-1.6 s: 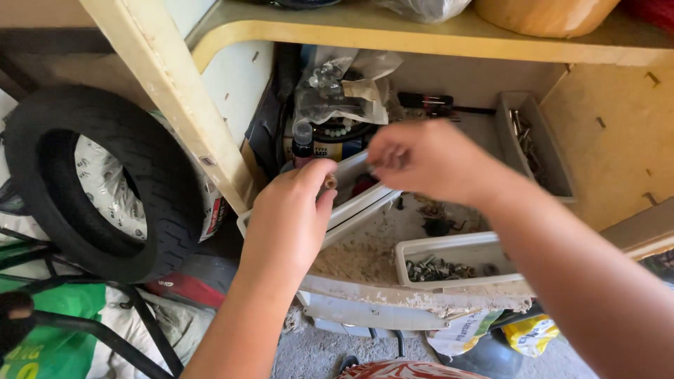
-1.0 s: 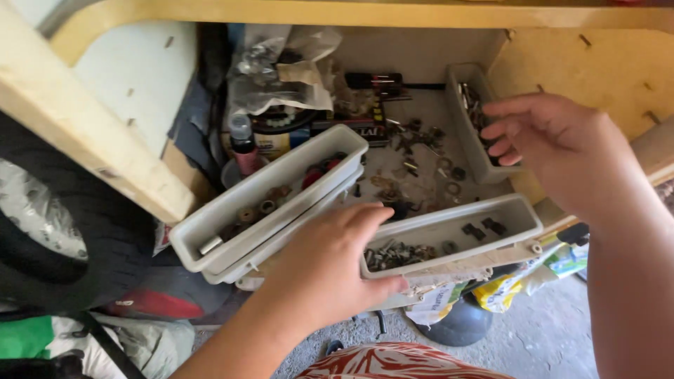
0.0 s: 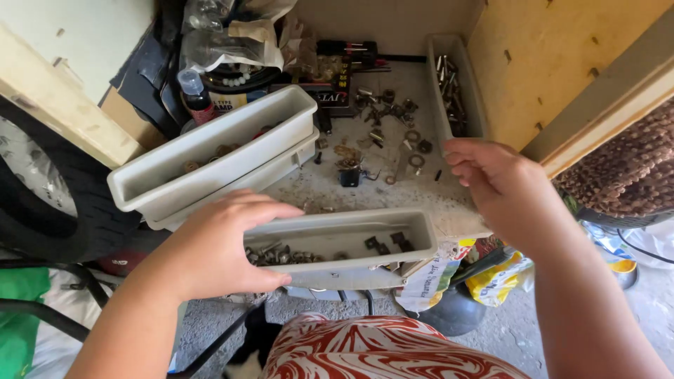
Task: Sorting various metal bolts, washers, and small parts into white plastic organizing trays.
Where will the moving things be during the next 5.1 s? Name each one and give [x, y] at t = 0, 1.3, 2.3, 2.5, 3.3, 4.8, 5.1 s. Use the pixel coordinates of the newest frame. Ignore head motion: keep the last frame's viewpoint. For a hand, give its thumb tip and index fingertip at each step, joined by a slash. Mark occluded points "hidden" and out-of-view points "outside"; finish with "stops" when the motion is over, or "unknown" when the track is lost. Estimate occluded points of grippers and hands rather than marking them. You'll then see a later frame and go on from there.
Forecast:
white plastic tray of nuts, washers and clips: [337, 244] [346, 218] [348, 214] [346, 214] [344, 213] [360, 209] [365, 208]
left hand: [282, 280]/[299, 212] [299, 244]/[311, 186] [298, 244]/[308, 185] [295, 244]/[306, 186] [295, 239]/[307, 185] [318, 243]/[323, 181] [319, 241]/[325, 182]
right hand: [467, 170]/[451, 146] [415, 174]/[419, 168] [422, 144]/[416, 132] [450, 110]/[450, 96] [411, 135]/[419, 129] [440, 170]/[419, 158] [429, 165]/[414, 153]

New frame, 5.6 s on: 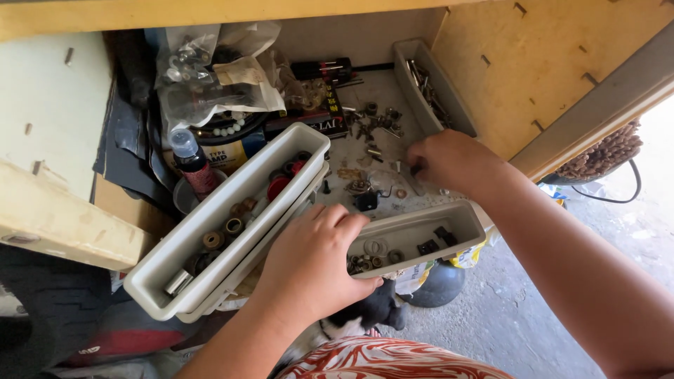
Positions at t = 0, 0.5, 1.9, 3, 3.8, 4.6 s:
left hand: [377, 286]/[362, 222] [374, 286]/[360, 222] [388, 297]/[364, 224] [391, 295]/[371, 226] [391, 295]/[376, 230] [383, 297]/[369, 234]
right hand: [420, 178]/[413, 166] [421, 173]/[417, 165] [424, 104]/[408, 91] [396, 167]/[377, 163] [366, 133]/[366, 122] [380, 180]/[355, 178]

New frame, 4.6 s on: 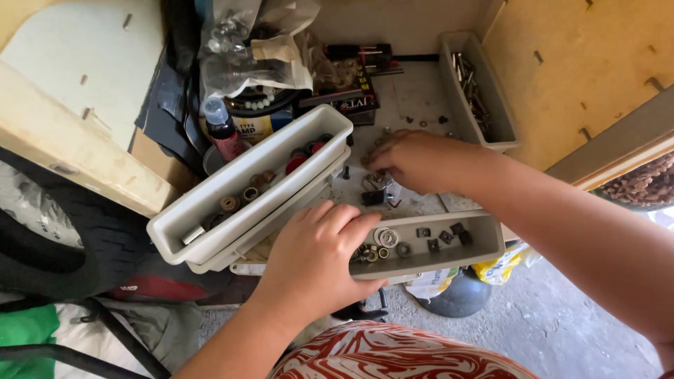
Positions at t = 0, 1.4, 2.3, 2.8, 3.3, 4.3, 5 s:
white plastic tray of nuts, washers and clips: [421, 243] [417, 237] [420, 235] [408, 234] stops
left hand: [379, 285]/[373, 221] [380, 274]/[365, 208] [392, 275]/[379, 206] [375, 190]/[389, 173] [364, 189]/[378, 171] [324, 140]/[376, 157] [404, 219]/[406, 209]
right hand: [397, 172]/[373, 168] [398, 181]/[391, 173] [445, 141]/[426, 136] [448, 174]/[438, 163] [420, 180]/[417, 184] [394, 199]/[373, 189] [453, 165]/[445, 157]

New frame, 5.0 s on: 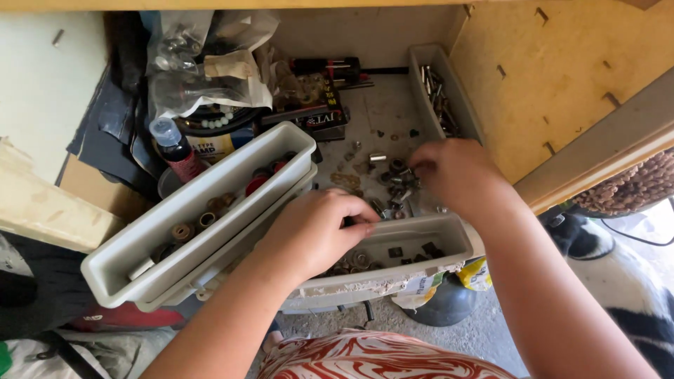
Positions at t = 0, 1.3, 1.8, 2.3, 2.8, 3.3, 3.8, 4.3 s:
short silver flanged bolt: hidden hidden hidden hidden [365, 177] [342, 209] hidden hidden
left hand: [370, 233]/[373, 222] [373, 234]/[373, 225] [372, 245]/[374, 231] [359, 241]/[359, 230] [305, 207]/[325, 197] [302, 202]/[320, 189] [308, 201]/[326, 201] [341, 250]/[339, 240]
right hand: [422, 173]/[414, 164] [432, 191]/[420, 180] [459, 148]/[455, 120] [397, 180]/[390, 168] [378, 183]/[369, 173] [358, 205]/[346, 202] [468, 138]/[451, 133] [477, 139]/[461, 112]

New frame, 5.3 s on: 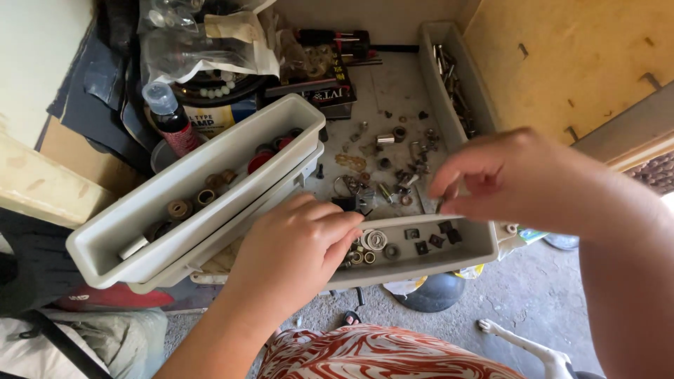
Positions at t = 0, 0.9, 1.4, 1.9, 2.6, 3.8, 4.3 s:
left hand: [357, 235]/[354, 225] [361, 231]/[359, 226] [359, 230]/[359, 224] [364, 226]/[359, 218] [377, 193]/[400, 189] [266, 178]/[278, 148] [234, 168]/[251, 140]
right hand: [441, 214]/[433, 191] [409, 189]/[406, 173] [412, 194]/[402, 180] [432, 180]/[420, 161] [417, 195]/[418, 186] [381, 198]/[368, 174] [425, 171]/[423, 161]

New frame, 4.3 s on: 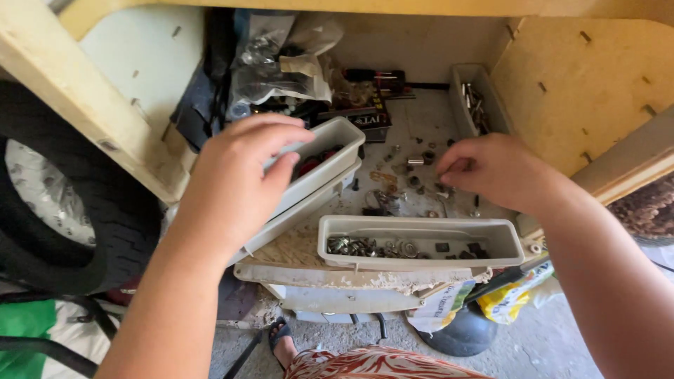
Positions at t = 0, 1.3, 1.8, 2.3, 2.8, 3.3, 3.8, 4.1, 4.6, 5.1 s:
bolt with a round metal bearing: hidden hidden hidden hidden [435, 160] [424, 190] [418, 190] [415, 197] [412, 205] [409, 205]
left hand: [295, 153]/[309, 133] [331, 209]/[348, 183] [338, 211]/[356, 191] [380, 226]/[381, 216] [380, 225]/[379, 215] [426, 203]/[426, 174] [416, 199]/[418, 176] [416, 206]/[419, 182] [409, 213]/[414, 188] [406, 213]/[403, 190]
right hand: [444, 177]/[442, 170] [396, 184]/[385, 175] [330, 118]/[315, 98] [410, 183]/[406, 169] [446, 158]/[430, 155] [444, 187]/[438, 184] [433, 191]/[428, 197] [430, 204]/[428, 207] [425, 202]/[419, 203] [424, 213]/[420, 208]

